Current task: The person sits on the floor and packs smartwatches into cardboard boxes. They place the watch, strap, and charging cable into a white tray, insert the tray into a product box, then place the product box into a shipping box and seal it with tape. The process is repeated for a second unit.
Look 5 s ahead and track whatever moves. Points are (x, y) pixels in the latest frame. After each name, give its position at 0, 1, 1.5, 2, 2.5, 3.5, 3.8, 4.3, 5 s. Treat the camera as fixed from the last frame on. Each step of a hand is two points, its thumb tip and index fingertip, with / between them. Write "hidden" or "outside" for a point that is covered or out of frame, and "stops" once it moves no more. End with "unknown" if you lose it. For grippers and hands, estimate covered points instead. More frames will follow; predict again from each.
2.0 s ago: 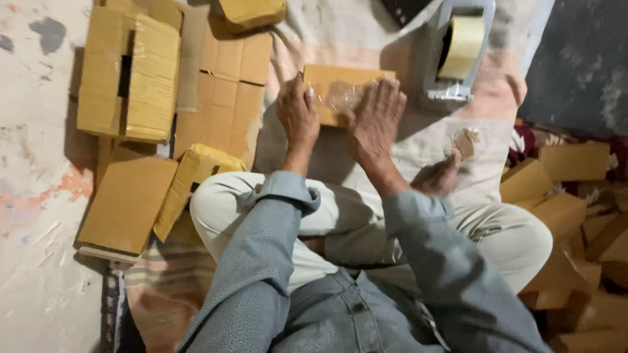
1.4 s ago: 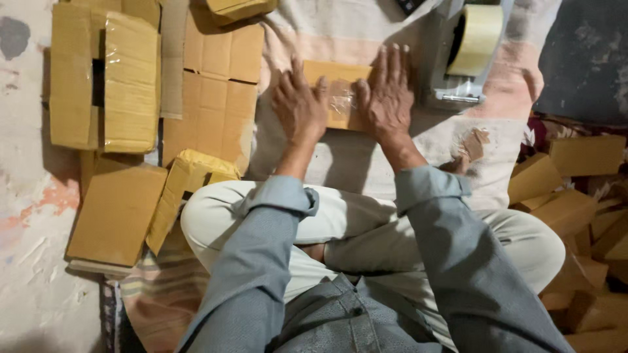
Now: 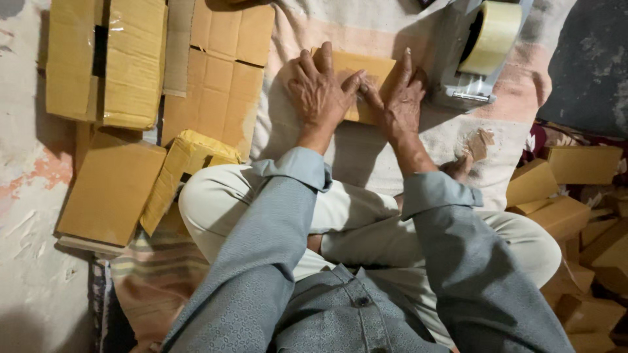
small taped brown shipping box: (353, 86) (357, 84) (358, 86) (354, 84) (356, 83) (358, 64) (346, 83) (339, 89) (350, 86)
left hand: (358, 71)/(324, 42) (366, 126)/(393, 54) (360, 131)/(373, 45) (362, 125)/(373, 46) (347, 58)/(315, 32) (298, 34)/(305, 41) (292, 69)/(287, 65) (307, 56)/(293, 56) (291, 45)/(304, 78)
right hand: (362, 88)/(412, 50) (420, 60)/(404, 60) (432, 68)/(412, 64) (398, 77)/(411, 56) (383, 62)/(420, 59) (420, 56)/(413, 48) (378, 110)/(379, 103) (346, 71)/(362, 44) (312, 65)/(328, 30)

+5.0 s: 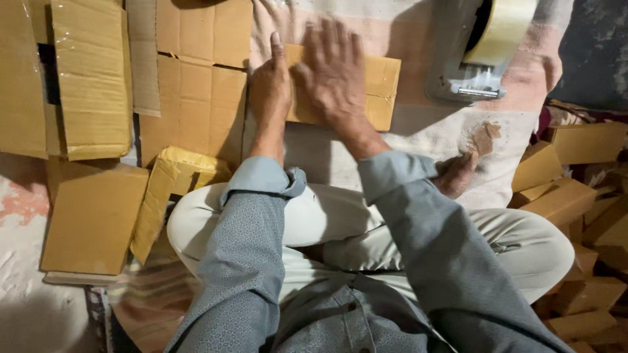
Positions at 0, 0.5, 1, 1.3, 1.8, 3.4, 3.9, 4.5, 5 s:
small taped brown shipping box: (341, 87) (341, 97) (604, 205) outside hidden hidden hidden hidden hidden
open brown cardboard shipping box: hidden hidden hidden hidden hidden hidden hidden outside (169, 83)
yellow tape-covered carton: (59, 78) (59, 78) (59, 78) (59, 78) (59, 78) (42, 83) (91, 49) stops
left hand: (274, 45)/(291, 79) (307, 45)/(293, 82) (359, 159)/(359, 144) (341, 187)/(341, 179) (334, 168)/(335, 164) (124, 146)/(20, 152) unknown
right hand: (298, 67)/(315, 27) (359, 126)/(404, 93) outside/(609, 249) outside (610, 255)/(602, 248) (382, 197)/(385, 184) (376, 201)/(375, 188) (372, 187)/(373, 173) (379, 191)/(385, 176)

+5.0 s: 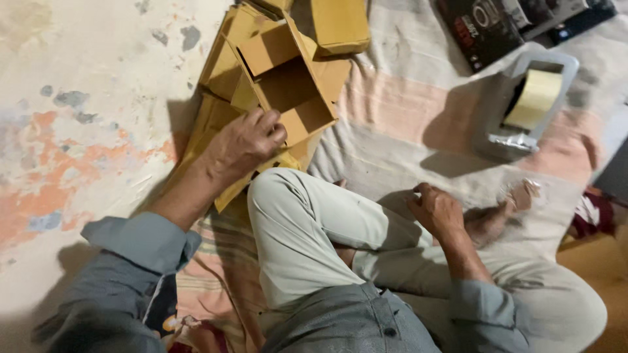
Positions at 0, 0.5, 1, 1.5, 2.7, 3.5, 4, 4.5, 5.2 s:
open brown cardboard shipping box: (285, 80) (317, 98) (360, 90) (360, 90) (298, 94) (346, 102) (310, 86) (313, 82) (322, 91)
black watch box lid: (478, 27) (478, 27) (478, 27) (476, 35) (393, 116) stops
left hand: (272, 138)/(273, 133) (307, 149)/(317, 141) (431, 96)/(430, 90) (500, 37)/(455, 42) (357, 81)/(346, 72) (362, 128)/(343, 74) (325, 111)/(284, 71) (319, 90)/(274, 63) (404, 137)/(363, 104)
right hand: (408, 199)/(416, 190) (407, 194)/(415, 186) (407, 193)/(418, 184) (412, 202)/(418, 194) (412, 186)/(422, 183) (412, 183)/(422, 178) (408, 187)/(419, 182) (406, 189)/(417, 181) (413, 183)/(425, 179)

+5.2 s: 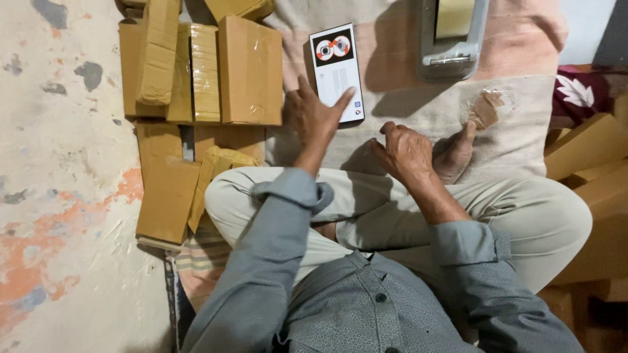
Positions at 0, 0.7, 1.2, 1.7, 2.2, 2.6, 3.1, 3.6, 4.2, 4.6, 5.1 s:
black watch box lid: (336, 75) (341, 91) (346, 85) (340, 70) (313, 84) (316, 93) (298, 96) stops
white watch box tray: (337, 75) (344, 90) (354, 79) (378, 82) (370, 94) (376, 94) (359, 87) (332, 103) (299, 71) (336, 73) (315, 63)
smartwatch body: hidden hidden hidden (366, 51) hidden hidden hidden (359, 88) (359, 88) hidden hidden
black watch strap: hidden hidden hidden (370, 98) hidden hidden hidden (422, 98) stops
left hand: (351, 96)/(297, 76) (330, 90)/(325, 102) (353, 83)/(343, 89) (342, 87)/(330, 66) (315, 110)/(290, 82) (333, 113)/(300, 82) (315, 96)/(297, 86) (327, 95)/(289, 84) (282, 65)/(284, 69) (314, 63)/(322, 65) (269, 38)/(306, 32)
right hand: (373, 143)/(387, 133) (358, 114)/(364, 103) (368, 98)/(372, 90) (400, 98)/(406, 92) (378, 122)/(384, 99) (376, 128)/(401, 88) (389, 99)/(379, 108) (411, 140)/(416, 142) (422, 126)/(442, 109) (357, 97)/(361, 92) (338, 92)/(342, 94)

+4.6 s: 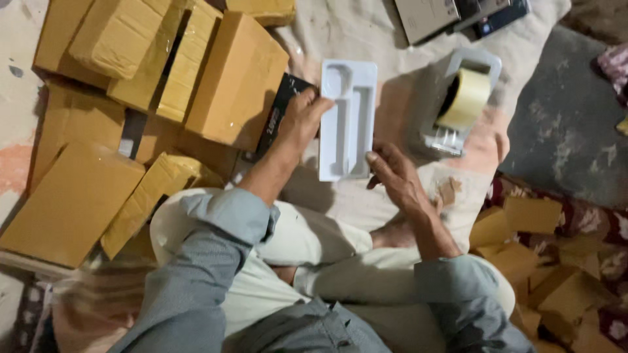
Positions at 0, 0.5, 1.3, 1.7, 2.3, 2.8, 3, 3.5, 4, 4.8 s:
white watch box tray: (347, 120) (339, 106) (281, 93) (290, 90) (326, 109) (332, 112) (332, 111) (326, 109) (331, 107) (333, 110)
smartwatch body: hidden hidden (345, 133) (360, 134) (378, 125) (378, 125) (379, 125) (386, 127) (392, 123) (392, 125)
left hand: (329, 101)/(332, 104) (314, 69)/(350, 76) (242, 56)/(278, 55) (253, 53)/(298, 54) (296, 78)/(336, 81) (300, 81)/(345, 85) (300, 79)/(344, 81) (294, 71)/(341, 80) (303, 69)/(350, 79) (306, 77)/(350, 80)
right hand: (371, 158)/(367, 148) (351, 145)/(347, 144) (345, 141)/(354, 123) (366, 131)/(360, 125) (439, 109)/(382, 114) (441, 112)/(384, 115) (444, 111)/(385, 115) (454, 114)/(395, 110) (460, 115)/(402, 109) (458, 116)/(402, 110)

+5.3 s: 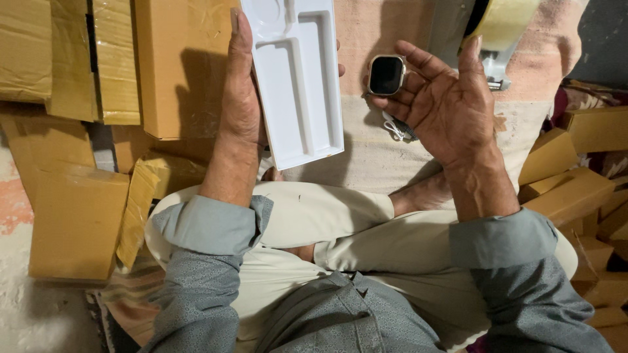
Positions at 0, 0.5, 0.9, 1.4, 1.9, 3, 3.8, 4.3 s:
smartwatch body: (386, 75) (385, 75) (386, 75) (387, 75) (387, 76) (395, 99) (421, 99) (422, 98)
left hand: (236, 31)/(315, 17) (235, 30)/(315, 16) (236, 29)/(314, 15) (237, 31)/(315, 16) (238, 29)/(316, 15) (240, 25)/(313, 13) (252, 31)/(322, 15) (250, 32)/(315, 13)
right hand: (481, 44)/(397, 50) (478, 45)/(397, 49) (480, 45)/(397, 50) (478, 46)/(398, 50) (476, 48)/(397, 50) (444, 60)/(389, 87) (476, 56)/(379, 91) (478, 57)/(379, 91)

